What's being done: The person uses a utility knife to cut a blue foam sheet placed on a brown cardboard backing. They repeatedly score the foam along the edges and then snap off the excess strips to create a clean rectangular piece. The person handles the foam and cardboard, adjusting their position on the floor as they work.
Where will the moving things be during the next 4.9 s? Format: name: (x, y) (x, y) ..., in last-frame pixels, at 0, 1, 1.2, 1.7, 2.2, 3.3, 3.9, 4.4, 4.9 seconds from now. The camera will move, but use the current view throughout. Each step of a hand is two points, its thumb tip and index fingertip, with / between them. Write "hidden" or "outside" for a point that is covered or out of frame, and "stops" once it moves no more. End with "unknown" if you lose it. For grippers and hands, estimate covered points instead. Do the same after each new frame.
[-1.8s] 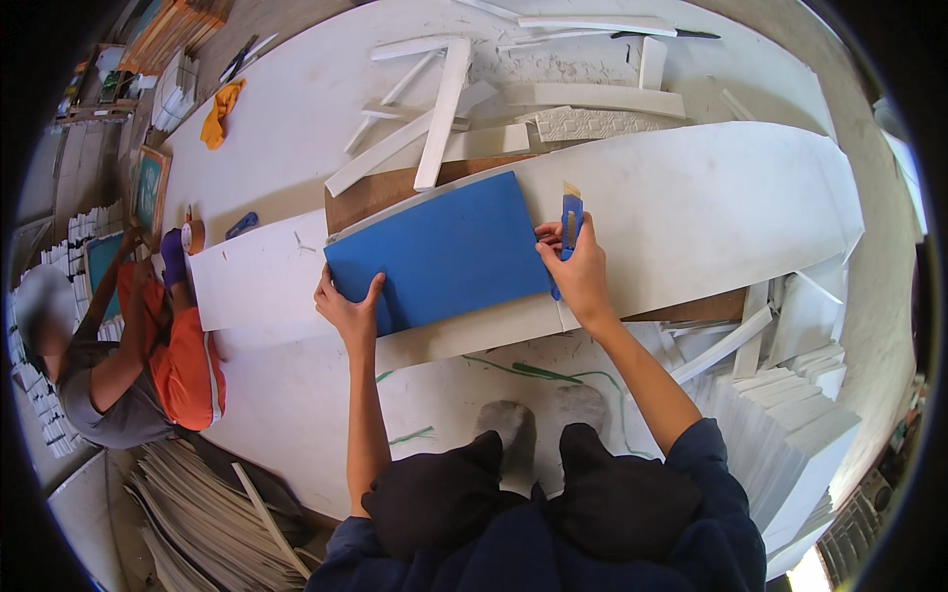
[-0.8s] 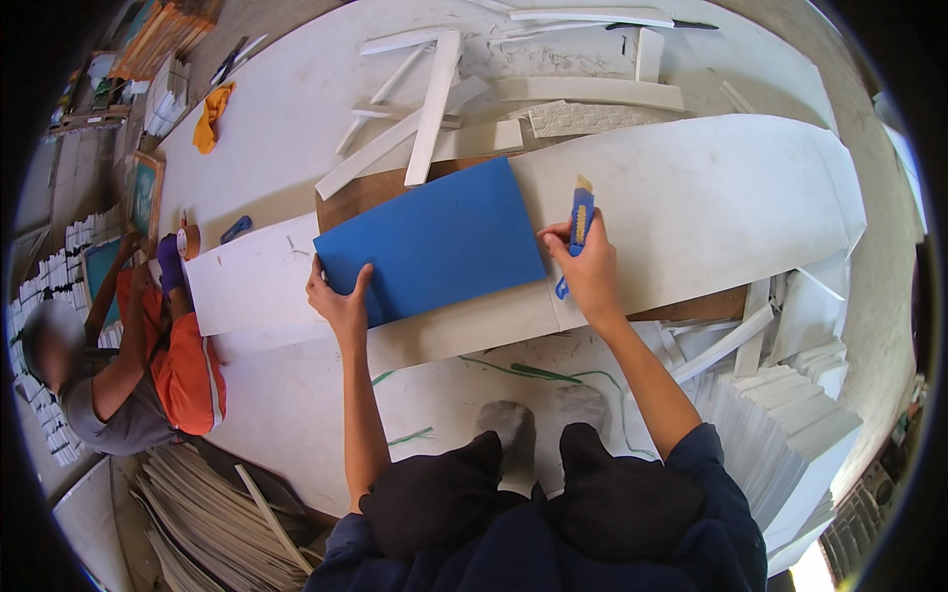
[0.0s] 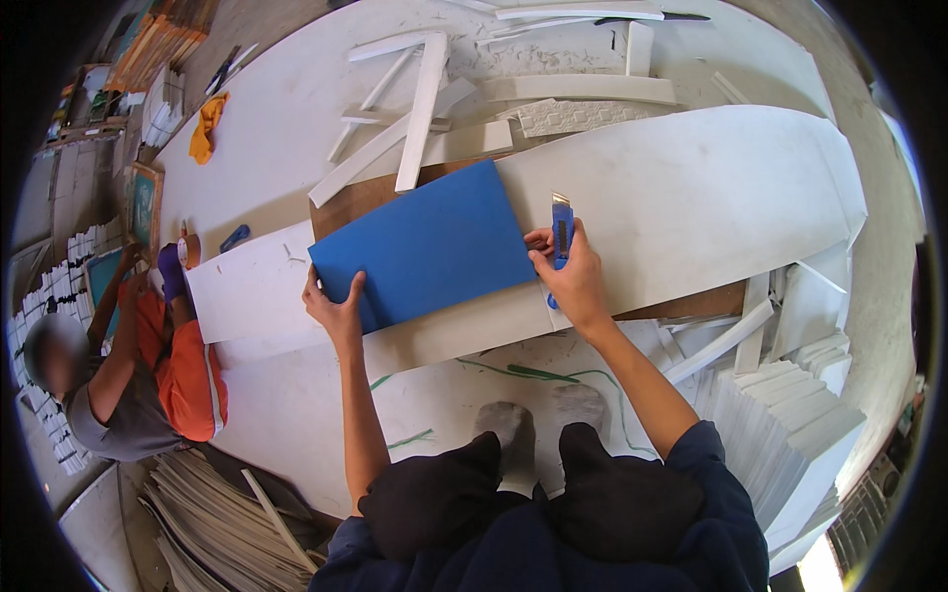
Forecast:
blue utility knife: (561, 238) (517, 191) (512, 187) (545, 267) (520, 181) (520, 181) (554, 279) (512, 174) (536, 228)
left hand: (361, 272)/(311, 267) (487, 172)/(477, 158) stops
right hand: (535, 252)/(547, 235) (509, 189)/(527, 185) (513, 192)/(528, 191) (544, 272)/(554, 266) (521, 193)/(534, 186) (519, 191)/(530, 183) (551, 282)/(563, 274) (510, 181)/(525, 178) (533, 240)/(543, 234)

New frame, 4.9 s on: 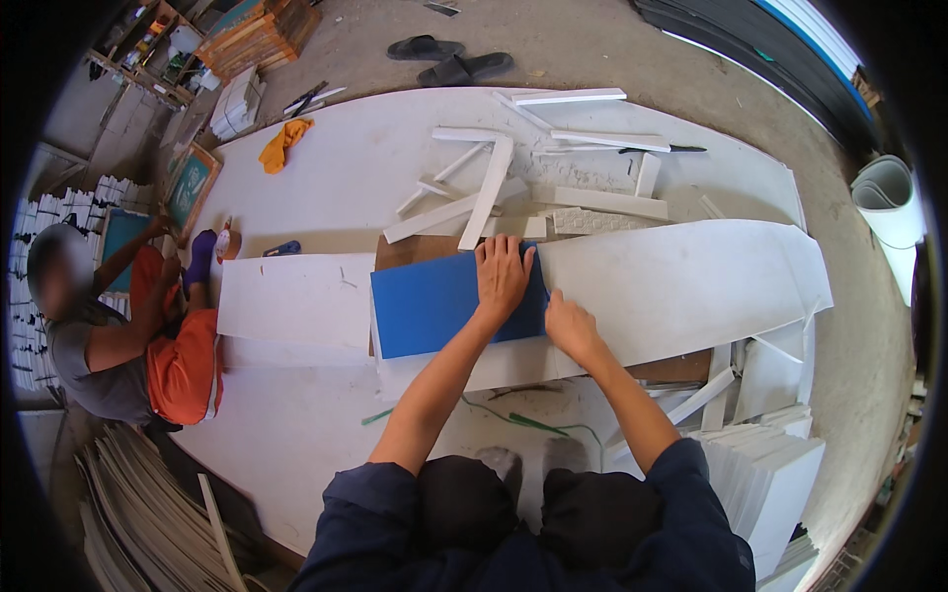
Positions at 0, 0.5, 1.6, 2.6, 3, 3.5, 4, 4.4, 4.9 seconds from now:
blue utility knife: (554, 302) (571, 302) (562, 270) (561, 271) (561, 266) (561, 270) (560, 270) (544, 271) (545, 267)
right hand: (551, 310)/(559, 308) (567, 312)/(578, 308) (559, 269)/(566, 269) (558, 266)/(565, 269) (558, 264)/(566, 265) (558, 267)/(565, 268) (557, 267)/(565, 265) (544, 275)/(554, 272) (544, 277)/(549, 272)

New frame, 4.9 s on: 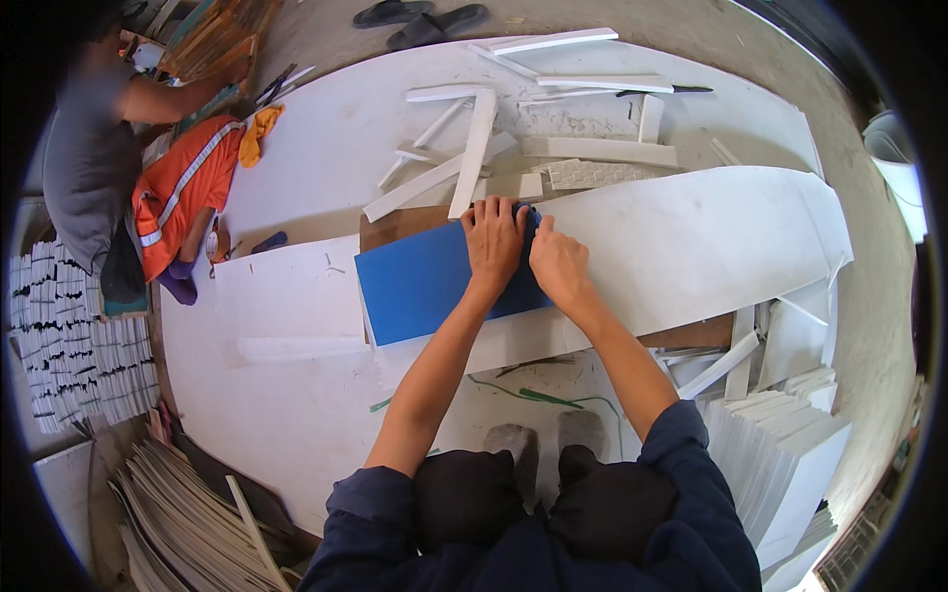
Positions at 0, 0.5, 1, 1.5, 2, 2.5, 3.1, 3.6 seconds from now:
blue utility knife: (542, 229) (542, 235) (562, 316) (557, 259) (547, 245) (571, 338) (567, 251) (543, 227)
right hand: (542, 241)/(547, 235) (537, 227)/(544, 227) (565, 315)/(568, 309) (562, 272)/(566, 269) (544, 241)/(548, 237) (573, 346)/(575, 340) (568, 265)/(575, 262) (541, 233)/(549, 230)

